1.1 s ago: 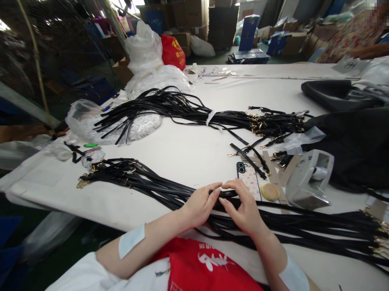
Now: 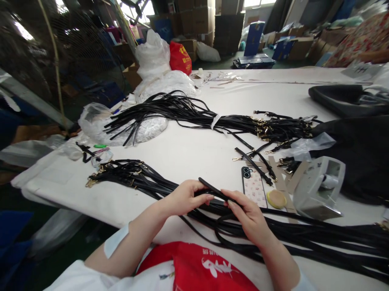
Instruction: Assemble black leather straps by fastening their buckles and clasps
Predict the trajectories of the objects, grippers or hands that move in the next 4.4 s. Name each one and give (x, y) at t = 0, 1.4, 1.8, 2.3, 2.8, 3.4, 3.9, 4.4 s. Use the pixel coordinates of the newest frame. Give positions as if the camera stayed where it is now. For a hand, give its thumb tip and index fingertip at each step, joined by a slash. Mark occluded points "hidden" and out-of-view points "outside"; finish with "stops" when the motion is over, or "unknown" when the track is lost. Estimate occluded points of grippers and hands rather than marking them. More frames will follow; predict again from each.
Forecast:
black leather strap with gold buckle: (220, 196) (215, 203) (218, 205) (221, 202) (222, 205) (221, 210) (187, 197) (187, 194)
left hand: (213, 197)/(216, 198) (214, 208)/(211, 202) (220, 213)/(214, 205) (219, 206)/(214, 201) (225, 212)/(220, 205) (225, 219)/(221, 211) (125, 155)/(118, 165) (137, 160)/(138, 151)
right hand: (230, 204)/(221, 193) (224, 210)/(215, 203) (226, 208)/(218, 203) (230, 206)/(226, 204) (226, 208)/(223, 209) (224, 212)/(220, 208) (219, 216)/(215, 206) (220, 217)/(213, 212)

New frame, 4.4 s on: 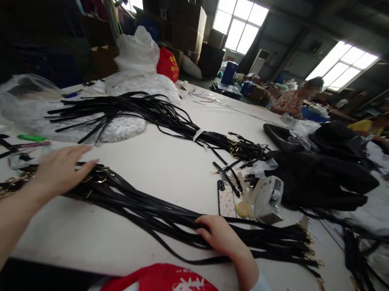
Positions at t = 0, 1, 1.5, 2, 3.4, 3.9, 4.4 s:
long black leather strap with clasp: (217, 154) (216, 152) (196, 167) (179, 178) (199, 216) (186, 219) (210, 214)
left hand: (109, 165)/(110, 155) (156, 195)/(159, 185) (192, 226)/(204, 205) (186, 223)/(193, 222) (120, 195)/(126, 195) unknown
right hand: (200, 230)/(194, 225) (220, 158)/(221, 158) (207, 232)/(211, 239) (226, 242)/(222, 245) (308, 238)/(319, 246) (314, 238)/(321, 242) unknown

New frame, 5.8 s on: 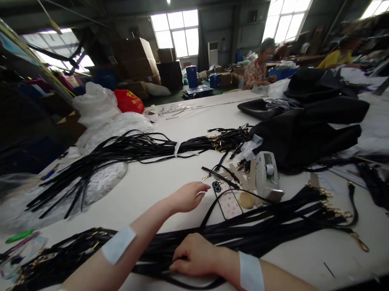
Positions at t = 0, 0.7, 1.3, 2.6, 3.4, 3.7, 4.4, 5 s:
long black leather strap with clasp: (234, 190) (239, 191) (214, 203) (219, 198) (218, 199) (213, 198) (216, 202) (212, 202)
short black strap with buckle and clasp: (219, 176) (193, 173) (127, 257) (138, 248) (165, 242) (178, 242) (179, 237) (179, 237)
left hand: (202, 195)/(211, 192) (200, 175)/(200, 172) (130, 239)/(136, 240) (139, 232)/(145, 245) (171, 233)/(174, 245) (187, 239)/(189, 247) (181, 236)/(181, 245) (181, 236)/(180, 246)
right hand: (171, 270)/(171, 268) (173, 254)/(170, 255) (181, 230)/(179, 241) (180, 235)/(182, 247) (179, 235)/(181, 247) (181, 241)/(175, 229) (205, 209)/(195, 217) (197, 220)/(190, 225)

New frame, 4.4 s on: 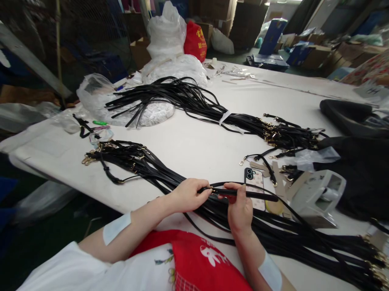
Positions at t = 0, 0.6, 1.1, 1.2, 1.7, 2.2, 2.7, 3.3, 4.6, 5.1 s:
long black leather strap with clasp: (258, 188) (255, 185) (255, 180) (256, 180) (269, 191) (270, 195) (269, 193) (270, 190) (266, 172) (264, 172)
short black strap with buckle and clasp: (202, 190) (203, 190) (205, 193) (207, 194) (210, 194) (210, 195) (206, 187) (208, 193) (199, 201) (197, 193)
left hand: (210, 191)/(207, 198) (210, 192)/(205, 198) (212, 194)/(210, 200) (215, 197)/(213, 198) (222, 201)/(219, 197) (221, 203)/(217, 200) (217, 193)/(214, 188) (221, 196)/(214, 192) (207, 205)/(196, 203) (205, 203)/(204, 195)
right hand: (242, 186)/(226, 186) (232, 190)/(222, 189) (226, 196)/(216, 195) (231, 193)/(222, 191) (247, 184)/(235, 190) (225, 192)/(223, 203) (232, 189)/(230, 194) (226, 199)/(221, 191) (215, 212)/(208, 207) (218, 198)/(222, 213)

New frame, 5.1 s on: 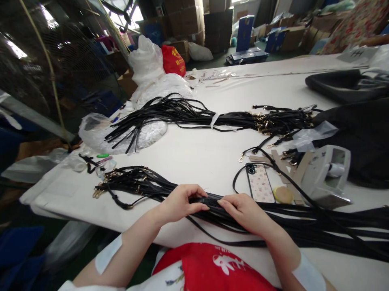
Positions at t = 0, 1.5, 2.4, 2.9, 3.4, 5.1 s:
long black leather strap with clasp: (258, 164) (266, 185) (219, 197) hidden hidden hidden
short black strap with buckle and clasp: (199, 200) (193, 193) hidden hidden hidden hidden
long black leather strap with clasp: (196, 128) (196, 128) (196, 128) (196, 128) (202, 141) (208, 203)
left hand: (208, 209)/(207, 201) (181, 183)/(180, 188) (196, 190)/(198, 177) (198, 192)/(198, 180) (194, 188)/(194, 174) unknown
right hand: (220, 201)/(228, 215) (230, 203)/(228, 195) (231, 204)/(227, 198) (227, 136)/(222, 132) (209, 163)/(211, 164) outside

